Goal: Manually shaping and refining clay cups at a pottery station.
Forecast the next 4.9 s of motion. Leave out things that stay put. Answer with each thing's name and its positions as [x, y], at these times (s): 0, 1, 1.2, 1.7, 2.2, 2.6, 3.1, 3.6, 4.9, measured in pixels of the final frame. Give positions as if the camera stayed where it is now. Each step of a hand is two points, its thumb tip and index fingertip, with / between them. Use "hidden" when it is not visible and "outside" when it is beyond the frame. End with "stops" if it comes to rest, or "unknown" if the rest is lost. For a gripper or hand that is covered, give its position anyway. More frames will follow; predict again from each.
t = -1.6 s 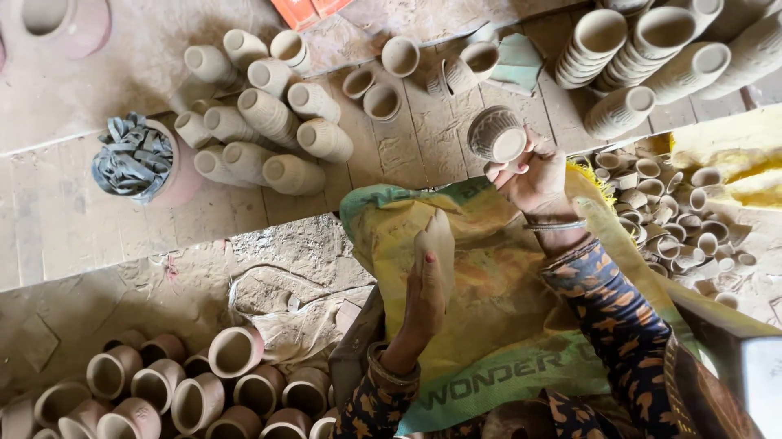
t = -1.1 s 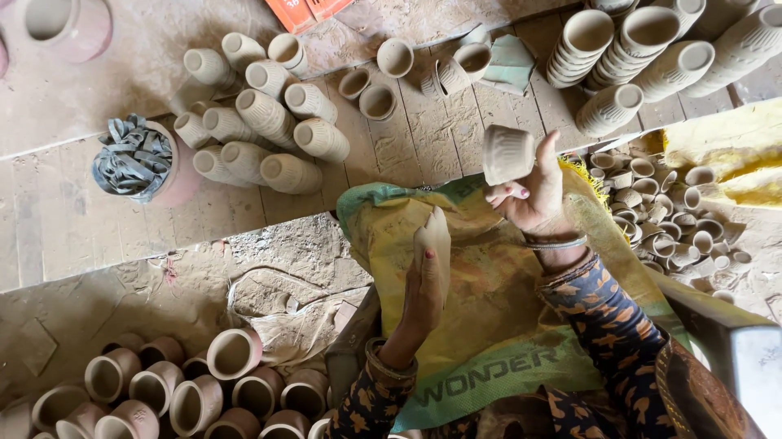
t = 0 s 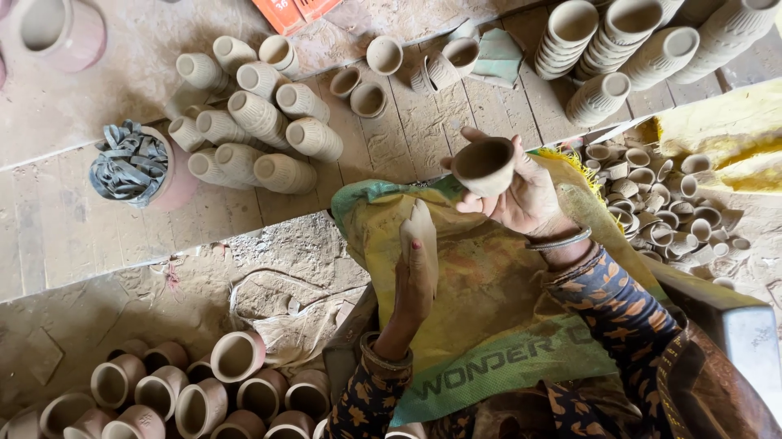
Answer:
ribbed clay cup: [484, 166] [507, 181] [511, 190] [502, 207] [495, 220] [494, 222] [493, 226] [492, 229] [491, 242]
left hand: [414, 241]/[412, 218] [427, 247]/[411, 210] [441, 253]/[407, 210] [545, 297]/[572, 263] [470, 194]/[484, 169] [537, 230]/[540, 189] [468, 195]/[455, 151] [477, 208]/[493, 183] [474, 210]/[500, 200]
right hand: [525, 133]/[464, 140] [531, 144]/[471, 169] [545, 145]/[484, 197] [530, 177]/[493, 203] [486, 211]/[484, 201] [484, 219]/[482, 223] [483, 218]/[494, 239] [490, 228]/[491, 214] [484, 244]/[498, 231]

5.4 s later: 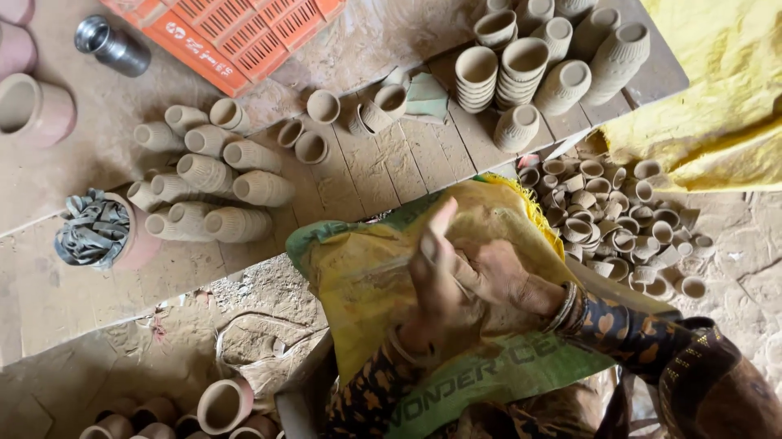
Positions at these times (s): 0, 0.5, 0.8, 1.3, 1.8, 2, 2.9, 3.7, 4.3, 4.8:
ribbed clay cup: [468, 273] [504, 228] [505, 237] [481, 242] [482, 247] [478, 248] [472, 242] [474, 258] [500, 222] hidden
flat dusty sanding pad: hidden [426, 245] [441, 249] [473, 257] hidden hidden [440, 224] [428, 228] [418, 231] hidden
left hand: [438, 236]/[447, 207] [406, 228]/[422, 214] [459, 248]/[448, 222] [479, 250]/[479, 234] [471, 258]/[484, 253] [499, 268]/[496, 256] [504, 265]/[509, 261] [493, 266]/[495, 262] [430, 261]/[413, 233] [529, 292]/[524, 287]
right hand: [453, 272]/[452, 264] [509, 220]/[502, 200] [512, 207]/[485, 215] [477, 259]/[482, 229] [479, 239]/[476, 227] [475, 231]/[471, 215] [468, 214]/[452, 227] [471, 230]/[463, 228] [481, 233]/[479, 211] [476, 254]/[467, 233]

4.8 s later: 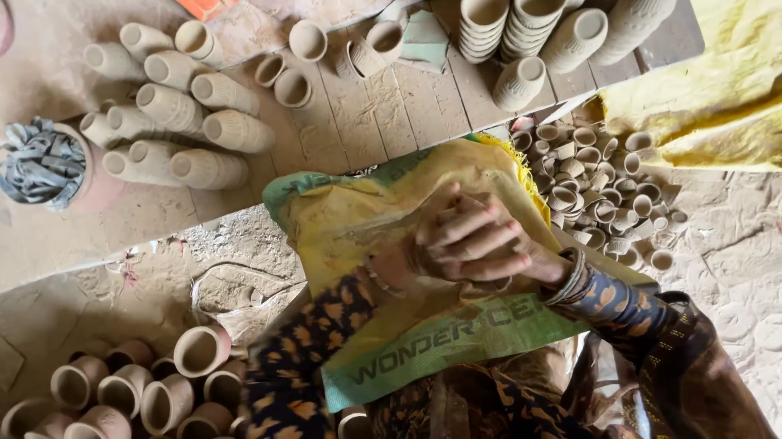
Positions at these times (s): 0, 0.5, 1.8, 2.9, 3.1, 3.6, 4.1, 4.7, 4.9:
ribbed clay cup: hidden hidden [491, 160] [505, 198] [502, 199] [494, 204] [486, 208] [512, 201] [511, 209]
flat dusty sanding pad: hidden hidden [376, 169] [484, 166] [525, 203] [503, 175] [464, 148] [431, 162] [530, 205]
left hand: [525, 263]/[526, 260] [487, 232]/[474, 177] [350, 174]/[367, 148] [489, 185]/[476, 130] [538, 211]/[539, 152] [524, 171]/[518, 127] [476, 157]/[465, 111] [438, 180]/[426, 126] [530, 191]/[525, 135]
right hand: [468, 217]/[460, 194] [457, 206]/[457, 185] [499, 168]/[494, 137] [517, 147]/[482, 153] [527, 167]/[512, 146] [516, 183]/[491, 162] [500, 173]/[487, 185] [520, 157]/[481, 186] [509, 187]/[488, 147]

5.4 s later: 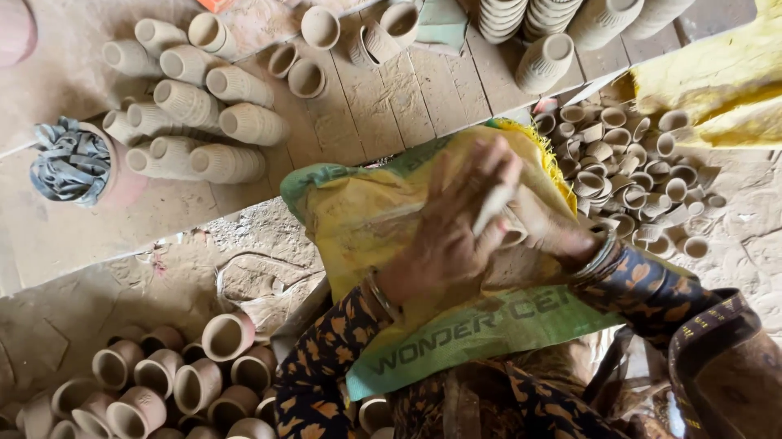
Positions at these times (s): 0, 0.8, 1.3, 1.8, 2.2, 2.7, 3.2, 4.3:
ribbed clay cup: [511, 229] [501, 215] [497, 208] [506, 196] [513, 187] [497, 188] hidden [499, 231]
flat dusty sanding pad: [494, 207] [526, 225] [456, 158] [538, 237] [429, 149] [473, 145] hidden [449, 175]
left hand: [511, 230]/[518, 171] [525, 219]/[517, 161] [462, 183]/[459, 135] [556, 249]/[567, 196] [434, 160]/[421, 108] [480, 179]/[476, 136] [503, 263]/[514, 227] [431, 148]/[440, 130]
right hand: [483, 200]/[480, 148] [493, 179]/[481, 156] [490, 220]/[494, 183] [493, 206]/[491, 181] [500, 183]/[498, 161] [459, 187]/[446, 168] [446, 202]/[439, 196] [482, 241]/[473, 210]

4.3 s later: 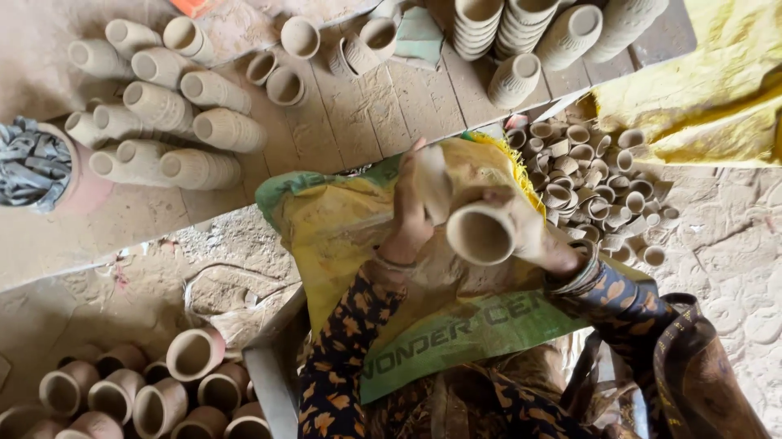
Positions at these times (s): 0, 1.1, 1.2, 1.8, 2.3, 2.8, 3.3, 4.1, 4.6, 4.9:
ribbed clay cup: [481, 233] [478, 119] [476, 113] [519, 101] [507, 49] [476, 78] stops
ribbed clay cup: [378, 37] [378, 37] [378, 37] [378, 37] [378, 37] [378, 37] [378, 37] [397, 62] [396, 125] [408, 135]
flat dusty sanding pad: [433, 183] [313, 233] [310, 231] [303, 227] [307, 234] [314, 233] [335, 238] [328, 238] [334, 238] [335, 238]
left hand: [414, 156]/[422, 140] [280, 212]/[301, 193] [276, 211]/[297, 191] [269, 202]/[296, 180] [272, 210]/[299, 188] [280, 209]/[309, 190] [300, 217]/[331, 201] [291, 219]/[323, 201] [299, 221]/[325, 204] [298, 221]/[329, 203]
right hand: [466, 244]/[457, 215] [530, 125]/[494, 128] [530, 129]/[499, 130] [568, 102]/[524, 125] [518, 74]/[537, 41] [535, 93]/[565, 48] [408, 121]/[412, 105] [424, 61]/[410, 58] [437, 111]/[419, 107] [451, 127]/[439, 120]

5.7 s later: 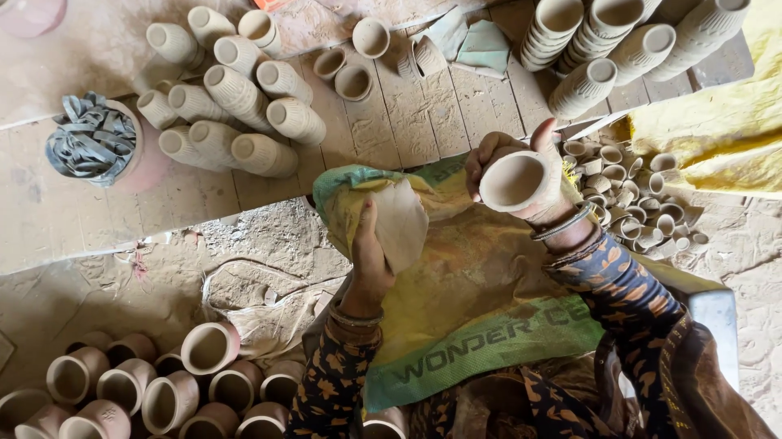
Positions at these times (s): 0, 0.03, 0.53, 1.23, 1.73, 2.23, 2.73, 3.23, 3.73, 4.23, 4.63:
ribbed clay cup: [514, 182] [517, 182] [498, 173] [505, 209] [509, 234] [506, 235] [504, 235] [502, 235] hidden hidden hidden
left hand: [367, 201]/[397, 189] [367, 201]/[398, 190] [399, 217]/[393, 186] [547, 295]/[568, 281] [484, 204]/[484, 175] [503, 209]/[509, 180] [499, 228]/[488, 180] [487, 216]/[487, 180] [494, 223]/[500, 184] [521, 275]/[532, 238] [484, 203]/[502, 180]
right hand: [556, 118]/[491, 165] [552, 117]/[491, 167] [527, 138]/[482, 161] [506, 246]/[490, 222] [491, 213]/[482, 193] [486, 221]/[497, 215] [486, 235]/[484, 210] [492, 223]/[490, 230] [493, 227]/[494, 206] [503, 215]/[492, 219] [506, 220]/[500, 210]

